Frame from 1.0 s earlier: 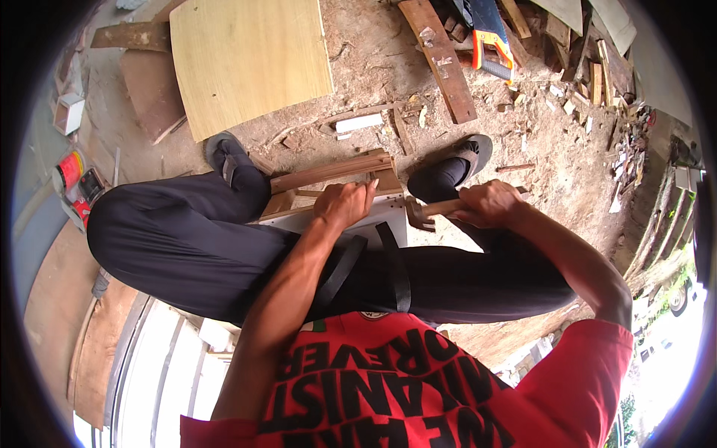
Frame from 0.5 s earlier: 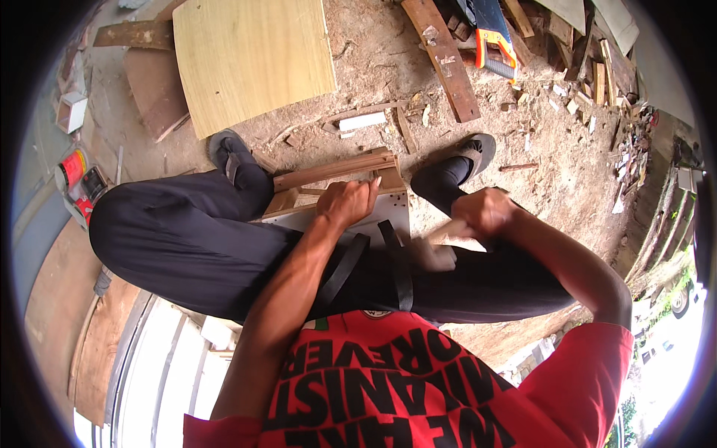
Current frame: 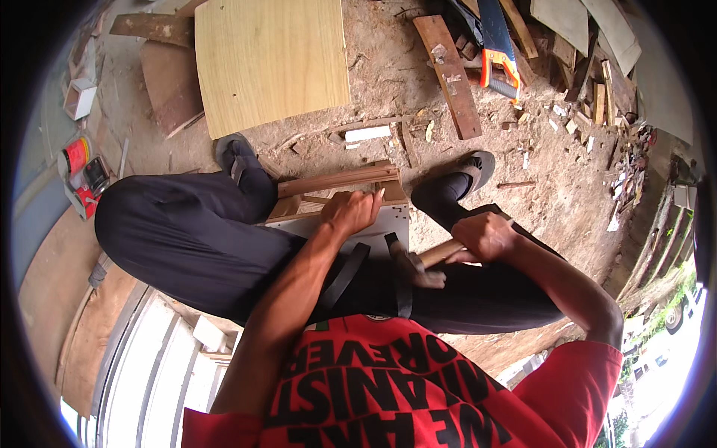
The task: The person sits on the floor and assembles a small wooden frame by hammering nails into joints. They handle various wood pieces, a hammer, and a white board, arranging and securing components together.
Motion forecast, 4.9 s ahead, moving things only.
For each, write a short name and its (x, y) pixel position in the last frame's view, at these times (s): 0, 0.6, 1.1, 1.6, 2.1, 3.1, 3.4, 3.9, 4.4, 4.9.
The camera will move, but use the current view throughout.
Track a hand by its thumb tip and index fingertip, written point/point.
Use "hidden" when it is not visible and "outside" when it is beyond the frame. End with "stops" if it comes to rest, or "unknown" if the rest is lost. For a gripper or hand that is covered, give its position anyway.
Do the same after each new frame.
claw hammer with wooden handle: (438, 254) (444, 243) (445, 240) (442, 225) (463, 150) (464, 82) (462, 85) (409, 154) (321, 237) (315, 239)
left hand: (381, 193)/(368, 206) (383, 199)/(368, 207) (373, 198)/(379, 189) (374, 200)/(377, 191) (395, 221)/(366, 206) (383, 201)/(367, 210) (385, 200)/(367, 209) (272, 150)/(264, 149) (206, 130)/(203, 127) (192, 133)/(188, 129)
right hand: (450, 260)/(463, 239) (451, 253)/(460, 228) (454, 253)/(469, 234) (451, 234)/(469, 222) (468, 163)/(497, 165) (479, 92)/(508, 101) (479, 98)/(511, 104) (433, 168)/(448, 155) (339, 250)/(348, 235) (333, 256)/(345, 235)

